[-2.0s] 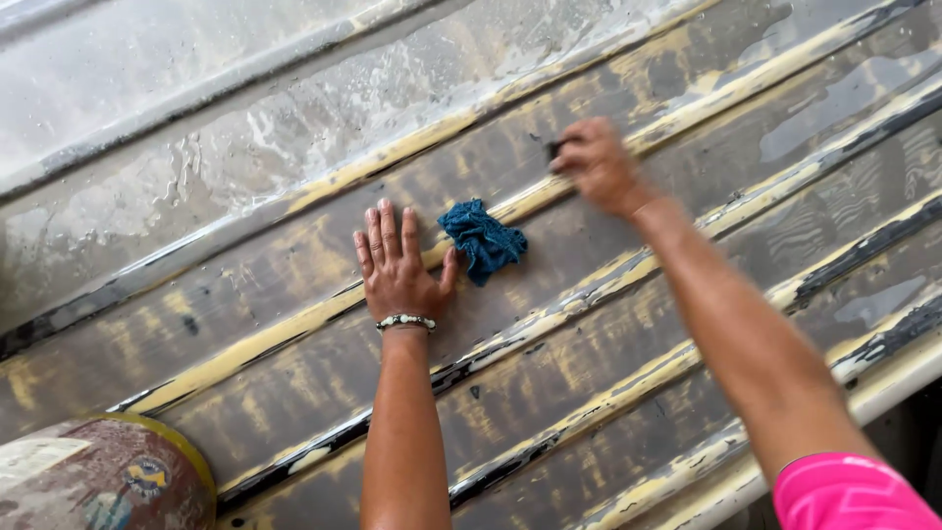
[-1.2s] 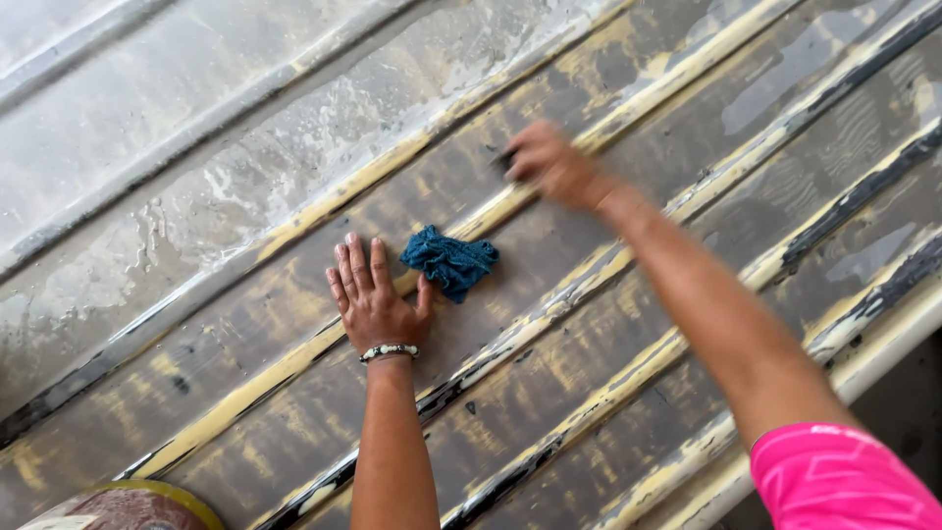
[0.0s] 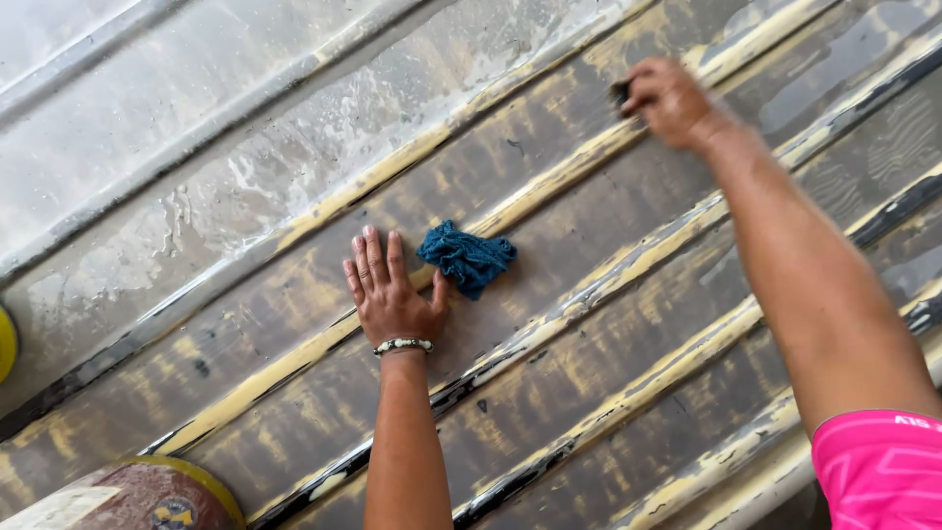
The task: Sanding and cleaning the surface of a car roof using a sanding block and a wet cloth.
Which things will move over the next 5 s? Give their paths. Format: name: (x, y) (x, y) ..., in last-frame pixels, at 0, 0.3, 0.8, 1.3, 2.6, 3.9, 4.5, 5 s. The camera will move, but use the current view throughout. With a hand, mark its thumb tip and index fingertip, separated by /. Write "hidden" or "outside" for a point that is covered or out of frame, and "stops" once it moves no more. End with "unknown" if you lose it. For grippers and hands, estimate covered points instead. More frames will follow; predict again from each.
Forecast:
black sanding block with sandpaper: (623, 94) (572, 142) (598, 119) (515, 168) (492, 183) (640, 100) (645, 117) (565, 218)
right hand: (645, 105)/(636, 108) (587, 151)/(579, 159) (606, 131)/(606, 137) (531, 179)/(527, 187) (506, 197)/(500, 203) (647, 111)/(651, 113) (635, 163)/(647, 122) (577, 219)/(567, 200)

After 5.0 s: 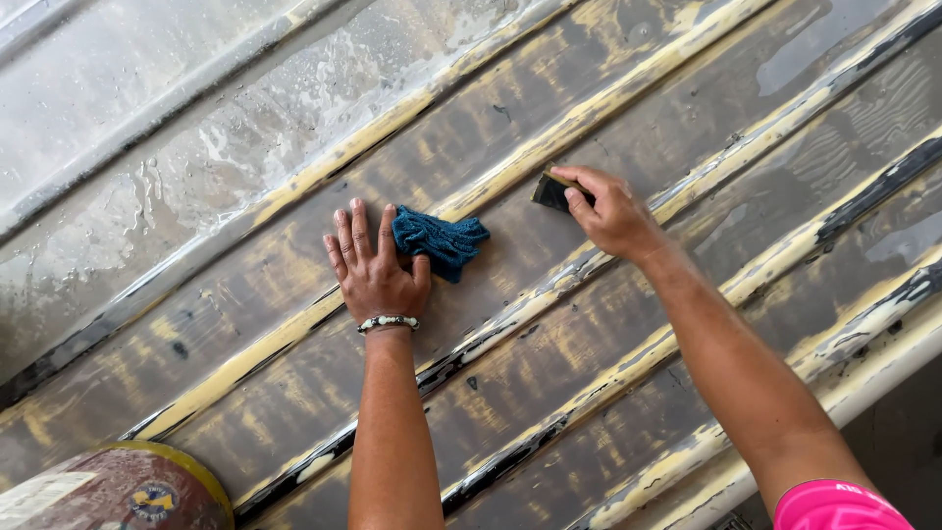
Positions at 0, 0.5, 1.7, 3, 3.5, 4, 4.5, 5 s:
black sanding block with sandpaper: (558, 190) (555, 193) (538, 314) (468, 223) (456, 233) (510, 184) (498, 195) (533, 174)
right hand: (570, 190)/(560, 171) (546, 220)/(557, 182) (541, 333)/(540, 301) (476, 231)/(464, 232) (461, 233)/(448, 229) (502, 198)/(495, 189) (498, 193)/(487, 195) (534, 180)/(528, 169)

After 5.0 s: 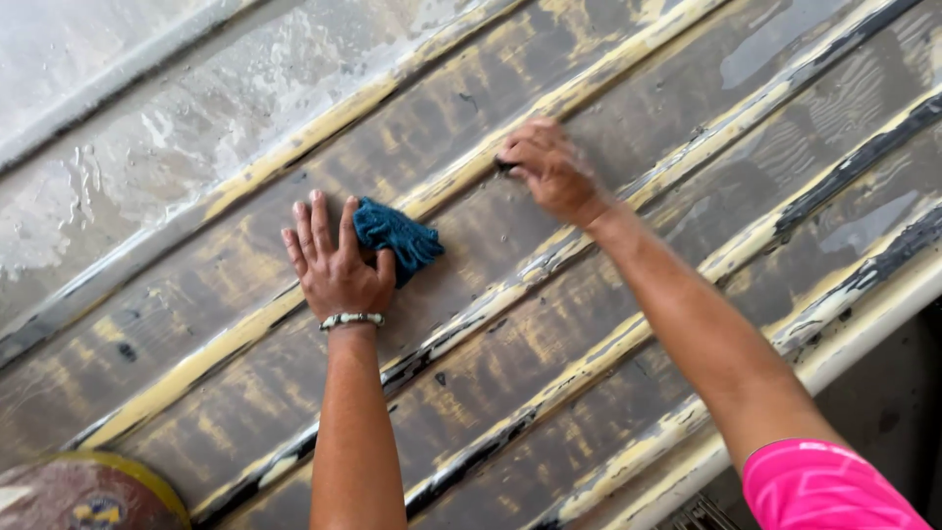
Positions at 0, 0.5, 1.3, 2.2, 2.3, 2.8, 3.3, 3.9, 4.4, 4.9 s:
blue cloth: (396, 240) (396, 240) (396, 240) (316, 305) (303, 306) (299, 305) (298, 308) (300, 313) (292, 308) (305, 310)
black sanding block with sandpaper: (508, 163) (592, 97) (418, 239) (387, 248) (332, 283) (349, 273) (376, 253) (338, 294) (313, 293) (507, 317)
left hand: (383, 255)/(355, 205) (377, 251)/(353, 201) (375, 253)/(346, 205) (336, 314)/(297, 287) (326, 316)/(287, 288) (323, 316)/(283, 288) (318, 316)/(277, 289) (322, 318)/(278, 292) (318, 318)/(275, 291) (328, 318)/(289, 293)
right hand: (509, 170)/(504, 158) (572, 110)/(573, 105) (426, 242)/(408, 234) (386, 247)/(372, 243) (347, 282)/(332, 279) (356, 278)/(345, 273) (380, 259)/(371, 255) (338, 292)/(330, 290) (328, 303)/(315, 296) (506, 323)/(499, 315)

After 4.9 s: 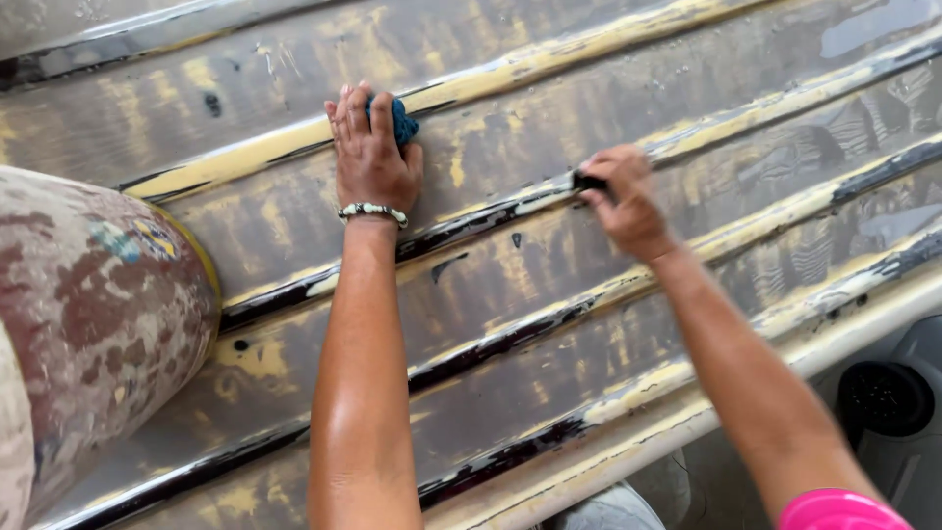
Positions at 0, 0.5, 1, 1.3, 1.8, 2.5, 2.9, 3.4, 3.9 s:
blue cloth: (395, 122) (408, 248) (406, 254) (404, 250) (548, 191) (566, 173) (565, 174) (559, 174) (554, 172)
black sanding block with sandpaper: (590, 181) (637, 180) (521, 206) (479, 221) (593, 169) (613, 159) (630, 156) (666, 136) (692, 130)
left hand: (409, 143)/(389, 94) (424, 259)/(402, 226) (421, 258)/(395, 222) (423, 262)/(400, 224) (560, 208)/(543, 168) (578, 190)/(562, 146) (577, 193)/(565, 146) (567, 191)/(559, 146) (568, 193)/(555, 146)
right hand: (583, 194)/(587, 172) (628, 195)/(631, 161) (543, 198)/(515, 194) (510, 220)/(487, 207) (578, 187)/(583, 170) (622, 158)/(626, 148) (629, 161)/(629, 153) (652, 149)/(658, 137) (672, 128)/(678, 122)

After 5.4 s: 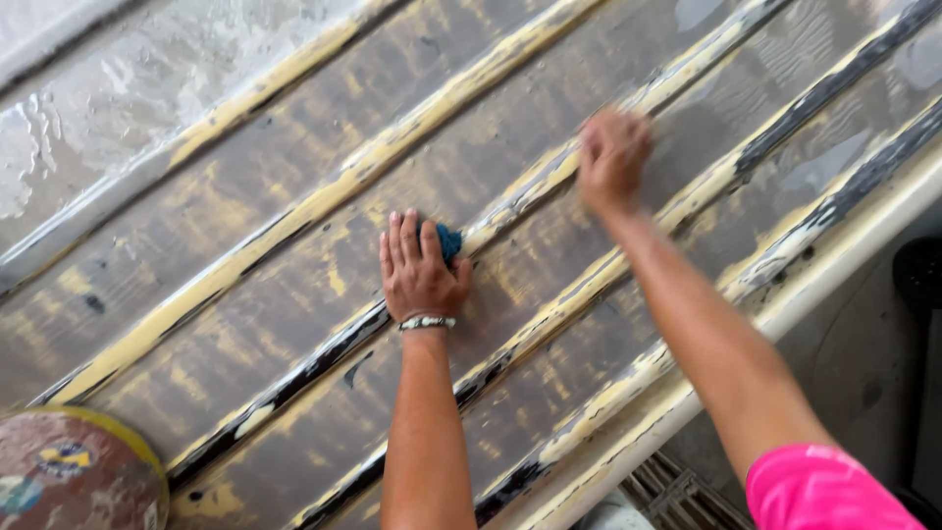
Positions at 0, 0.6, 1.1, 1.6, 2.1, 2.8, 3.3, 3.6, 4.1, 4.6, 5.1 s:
blue cloth: (443, 243) (438, 241) (450, 235) (736, 37) (768, 128) outside outside outside outside outside outside
black sanding block with sandpaper: (599, 132) (672, 67) (714, 45) outside outside outside (299, 336) (350, 266) outside outside outside
left hand: (454, 258)/(430, 221) (451, 255)/(426, 217) (459, 248)/(440, 210) (744, 49)/(750, 34) (794, 133)/(770, 136) outside outside outside outside outside outside
right hand: (585, 136)/(586, 134) (646, 81)/(647, 82) (674, 64)/(675, 56) (676, 63)/(689, 49) (736, 81)/(675, 54) (321, 411)/(298, 419) (295, 305)/(298, 288) (348, 256)/(357, 235) outside outside outside

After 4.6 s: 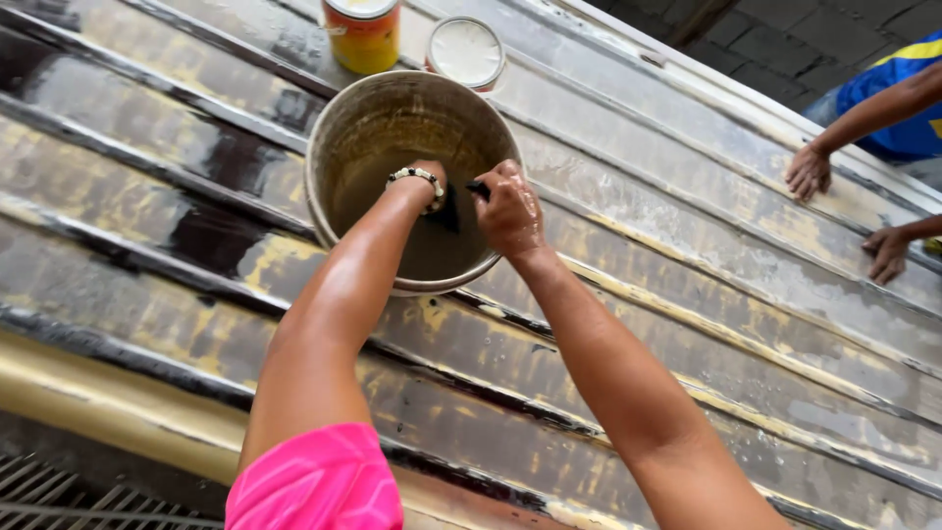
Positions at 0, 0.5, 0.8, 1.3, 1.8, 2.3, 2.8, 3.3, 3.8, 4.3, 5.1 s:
blue cloth: (443, 211) (491, 219) (536, 227) (685, 254) (766, 416) (805, 415) (882, 392) (845, 406) (677, 454) (667, 509) outside
black sanding block with sandpaper: (481, 188) (488, 174) (501, 186) (622, 287) (778, 413) (783, 406) (771, 355) (742, 396) (714, 434) (689, 469) (642, 434)
left hand: (454, 191)/(442, 177) (468, 197)/(461, 192) (464, 193)/(458, 191) (689, 283)/(689, 227) (782, 444)/(776, 403) (860, 390)/(833, 373) (908, 397)/(887, 370) (837, 427)/(846, 381) (694, 471)/(673, 448) (676, 517)/(677, 499) outside
right hand: (477, 193)/(480, 182) (475, 184)/(480, 170) (480, 198)/(484, 184) (619, 257)/(617, 250) (732, 375)/(726, 353) (751, 375)/(742, 363) (750, 323)/(727, 322) (737, 372)/(729, 364) (620, 405)/(618, 400) (651, 424)/(646, 420) (620, 403)/(632, 402)

